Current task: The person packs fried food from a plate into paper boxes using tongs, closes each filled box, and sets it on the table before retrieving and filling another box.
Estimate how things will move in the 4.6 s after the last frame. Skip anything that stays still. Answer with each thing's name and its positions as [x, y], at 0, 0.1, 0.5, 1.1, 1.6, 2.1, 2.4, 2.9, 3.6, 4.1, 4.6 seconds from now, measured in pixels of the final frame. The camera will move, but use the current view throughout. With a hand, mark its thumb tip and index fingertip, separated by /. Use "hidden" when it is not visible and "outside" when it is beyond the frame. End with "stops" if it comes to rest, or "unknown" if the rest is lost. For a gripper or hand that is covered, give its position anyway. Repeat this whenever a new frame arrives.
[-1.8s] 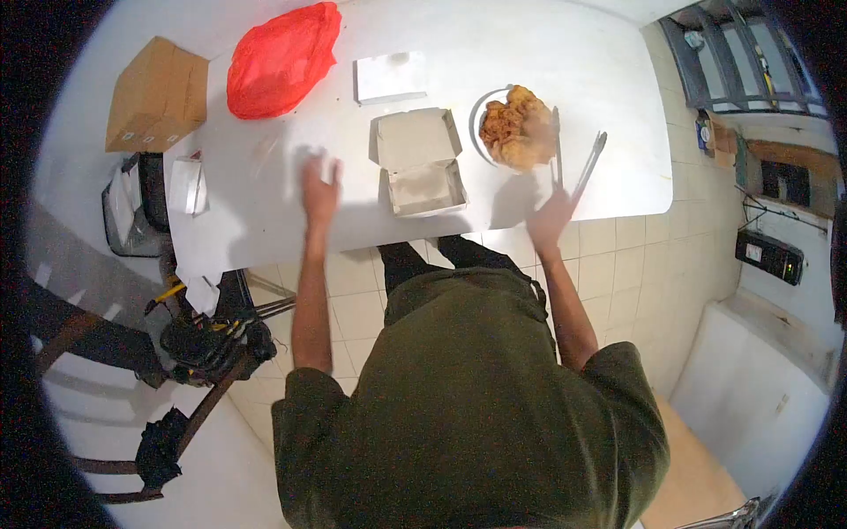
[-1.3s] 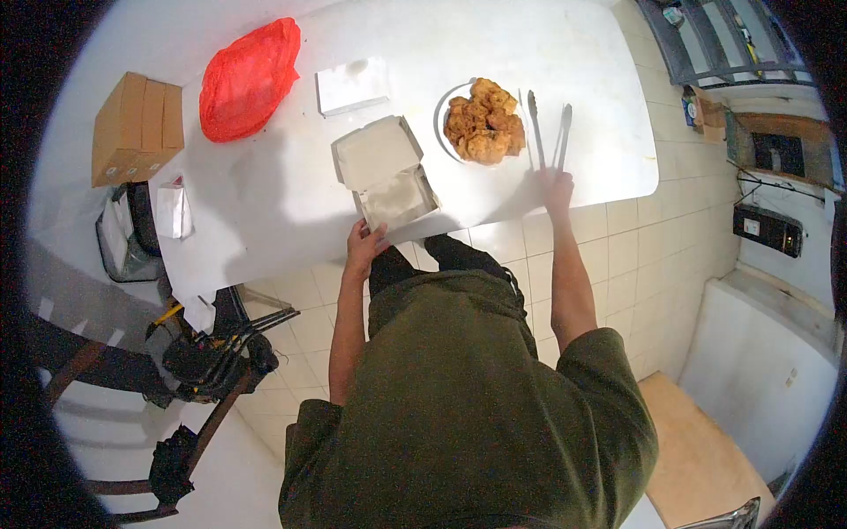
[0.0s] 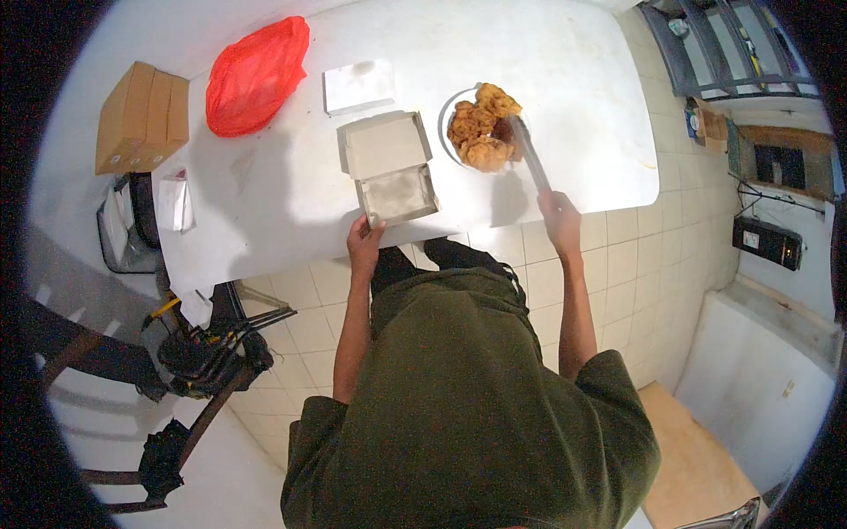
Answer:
metal tongs with red handles: [533, 164] [537, 161] [533, 169] [540, 165] [429, 217] [450, 204] [514, 167] [501, 155] [507, 163] [498, 160] [447, 210]
small reddish-brown fried piece: hidden hidden hidden [510, 136] [381, 195] stops
small round fried piece: hidden hidden hidden hidden hidden hidden hidden hidden [466, 141] [462, 136] [406, 191]
right hand: [541, 197]/[548, 196] [543, 197]/[549, 197] [544, 204]/[548, 207] [551, 203]/[551, 207] [461, 239]/[464, 241] [486, 235]/[498, 226] [524, 200]/[542, 179] [525, 182]/[532, 159] [528, 192]/[536, 179] [525, 193]/[533, 184] [483, 236]/[489, 236]

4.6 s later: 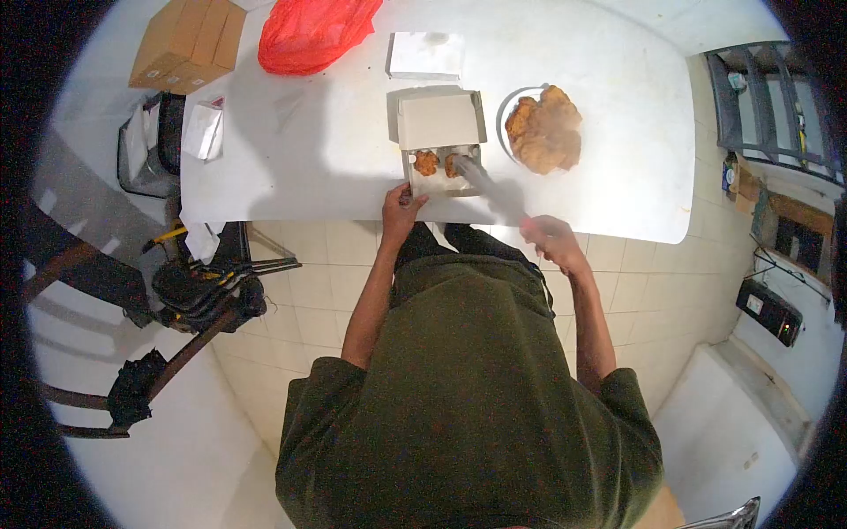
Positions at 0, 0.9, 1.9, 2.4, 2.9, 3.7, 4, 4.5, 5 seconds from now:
metal tongs with red handles: [494, 194] [564, 163] [562, 163] [556, 155] [608, 155] [602, 155] [602, 159] [597, 164] [510, 188]
small golden fried piece: hidden hidden hidden hidden hidden hidden [568, 129] [564, 131] [458, 164]
right hand: [524, 230]/[528, 230] [568, 189]/[583, 203] [566, 198]/[578, 205] [556, 188]/[569, 200] [611, 188]/[630, 182] [617, 184]/[627, 175] [615, 192]/[626, 184] [611, 198]/[616, 198] [552, 216]/[556, 212]

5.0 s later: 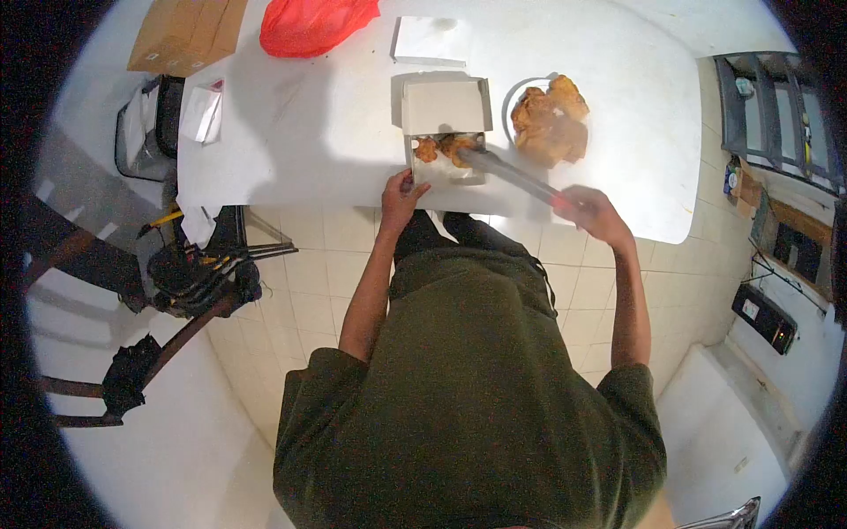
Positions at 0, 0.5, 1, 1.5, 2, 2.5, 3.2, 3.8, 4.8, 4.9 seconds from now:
metal tongs with red handles: [516, 177] [465, 162] [473, 170] [560, 144] [548, 146] [551, 171] [454, 213] [471, 218] [565, 185] [566, 186]
small golden fried piece: [462, 151] [426, 170] stops
chunky brown fried piece: hidden hidden hidden hidden [543, 118] [540, 127] [453, 166] [446, 170] stops
left hand: [428, 186]/[411, 172] [427, 188]/[410, 173] [425, 188]/[409, 172] [422, 187]/[407, 173] [419, 186]/[406, 174] [422, 186]/[409, 173] [421, 189]/[406, 175] [418, 189]/[405, 176] [409, 182]/[398, 176] [409, 181]/[398, 176]
right hand: [558, 208]/[561, 204] [504, 164]/[509, 148] [508, 180]/[516, 172] [569, 183]/[583, 173] [545, 183]/[562, 184] [549, 218]/[564, 216] [452, 256]/[477, 249] [468, 258]/[493, 250] [574, 232]/[590, 215] [576, 233]/[591, 216]

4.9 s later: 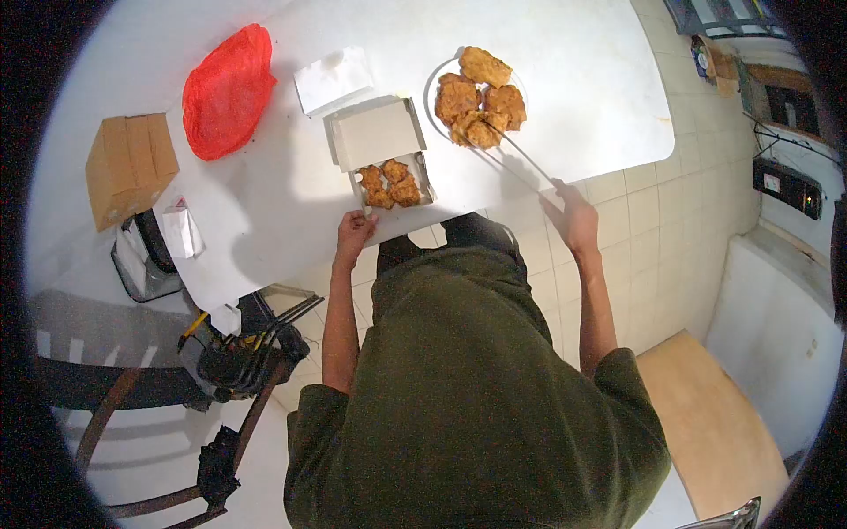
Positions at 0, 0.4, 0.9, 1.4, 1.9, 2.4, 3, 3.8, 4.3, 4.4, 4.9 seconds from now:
metal tongs with red handles: [517, 160] [508, 168] [506, 168] [482, 146] [479, 152] [480, 164] [422, 216] [543, 194] [547, 127] stops
small oblong fried piece: hidden hidden hidden hidden [452, 112] [457, 124] [409, 170] [407, 168] [407, 168] [407, 168] [402, 162]
left hand: [375, 217]/[366, 215] [375, 218]/[366, 216] [375, 220]/[367, 216] [376, 219]/[367, 214] [375, 219]/[367, 214] [375, 219]/[368, 213] [375, 220]/[366, 216] [344, 196]/[345, 201] [339, 110]/[343, 127] [336, 112]/[342, 127] [347, 175]/[357, 182]
right hand: [547, 203]/[555, 178] [540, 213]/[551, 192] [521, 217]/[537, 198] [485, 189]/[507, 171] [483, 196]/[500, 182] [479, 219]/[493, 214] [421, 265]/[420, 270] [518, 226]/[527, 230] [508, 154]/[538, 151] [463, 155]/[477, 141] [415, 148]/[418, 148]

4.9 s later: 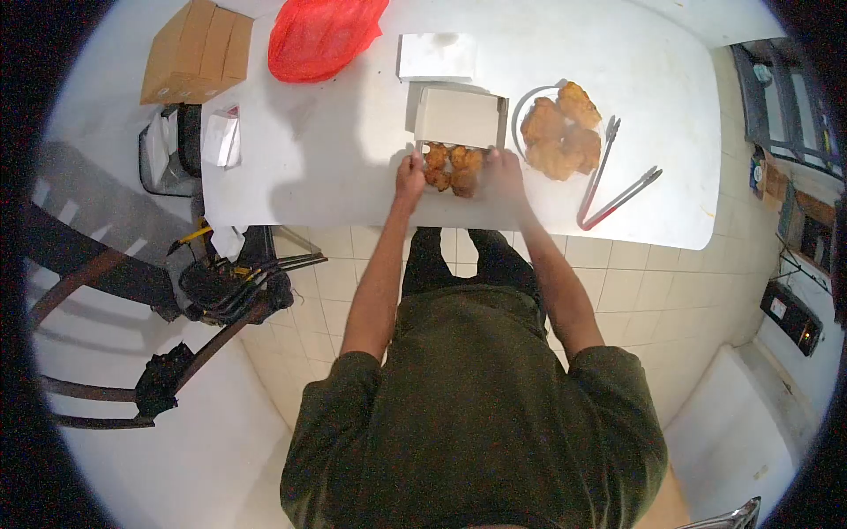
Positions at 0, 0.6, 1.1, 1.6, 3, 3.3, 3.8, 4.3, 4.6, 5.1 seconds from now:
white paper box with hinged lid: [457, 159] [420, 43] outside [283, 20] [281, 50] [260, 37] [264, 25] [298, 5] [300, 4] [333, 37]
small reddish-brown fried piece: [435, 157] [368, 51] [160, 53] [190, 71] [239, 126] [183, 100] [183, 41] [221, 6] [195, 31] [248, 73]
small round fried piece: [458, 157] [410, 42] [197, 12] [229, 41] [227, 82] [210, 62] [221, 51] [246, 35] [248, 27] [291, 52]
small golden fried piece: [438, 179] [374, 86] [153, 116] [193, 126] [259, 136] [196, 148] [152, 95] [164, 53] [174, 87] [254, 119]
chunky brown fried piece: [463, 181] [425, 79] [198, 70] [244, 97] [250, 63] [236, 104] [198, 114] [198, 87] [243, 91] [323, 94]
small oblong fried piece: [474, 159] [448, 41] outside [275, 23] [217, 43] [241, 34] [251, 73] [264, 67] [301, 29] [338, 33]
left hand: [417, 149]/[421, 160] [339, 44]/[371, 35] [164, 51]/[194, 3] [181, 82]/[206, 42] [292, 151]/[239, 95] [181, 108]/[191, 67] [161, 82]/[195, 30] [185, 51]/[222, 5] [204, 101]/[199, 48] [200, 93]/[246, 40]
right hand: [492, 151]/[492, 152] [493, 23]/[473, 11] outside [365, 27]/outside outside [385, 14]/[293, 6] [275, 111]/[312, 51] [269, 108]/[319, 38] [394, 2]/outside outside

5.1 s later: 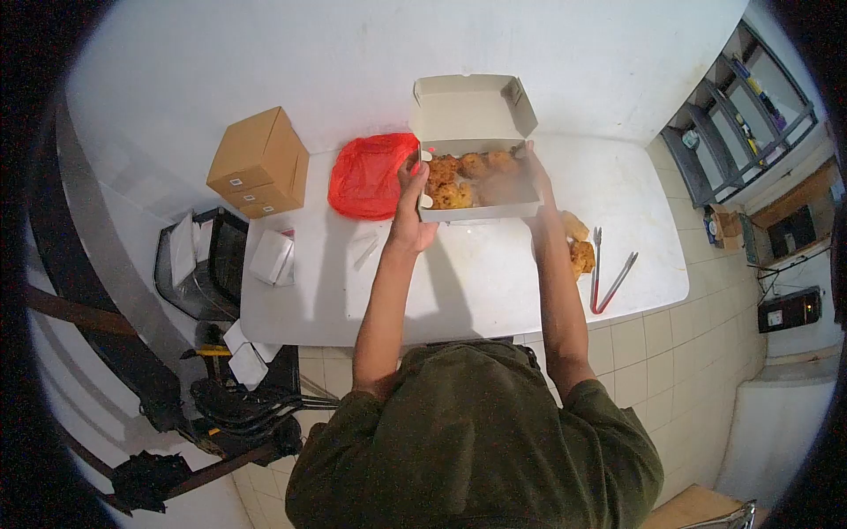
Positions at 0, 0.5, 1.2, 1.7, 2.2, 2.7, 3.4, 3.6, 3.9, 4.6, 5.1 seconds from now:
white paper box with hinged lid: [475, 167] [471, 163] [472, 171] [475, 170] [452, 176] [454, 180] [460, 188] [461, 189] [462, 198] [481, 206] [507, 212]
small reddish-brown fried piece: [442, 169] [442, 171] [440, 179] [446, 174] [425, 179] [430, 187] [430, 194] [431, 196] [428, 204] hidden hidden
small round fried piece: [472, 165] [471, 163] [470, 175] [475, 173] [453, 173] [457, 178] [461, 188] [461, 189] [457, 197] hidden hidden
small golden fried piece: [453, 196] [455, 190] [450, 196] [454, 199] [437, 208] [446, 215] [443, 225] [445, 225] [441, 223] [460, 235] hidden
chunky brown fried piece: [498, 190] [496, 184] [494, 192] [498, 193] [476, 198] [479, 204] [484, 217] [483, 217] [478, 217] hidden hidden
small oblong fried piece: [502, 161] [497, 158] [496, 171] [503, 172] [479, 170] [479, 172] [486, 185] [487, 185] hidden hidden hidden
left hand: [410, 167]/[429, 150] [425, 162]/[431, 144] [420, 165]/[437, 156] [433, 179]/[435, 150] [418, 190]/[405, 156] [424, 197]/[412, 162] [416, 201]/[414, 168] [413, 196]/[419, 173] [403, 194]/[421, 183] [418, 197]/[436, 183] [457, 202]/[467, 191]
right hand: [534, 140]/[507, 142] [527, 128]/[506, 131] [533, 146]/[507, 144] [522, 148]/[511, 152] [510, 199]/[516, 205] [511, 201]/[517, 198] [519, 135]/[514, 145] [509, 158]/[504, 142] [530, 171]/[502, 165] [517, 224]/[519, 190] [546, 219]/[545, 207]

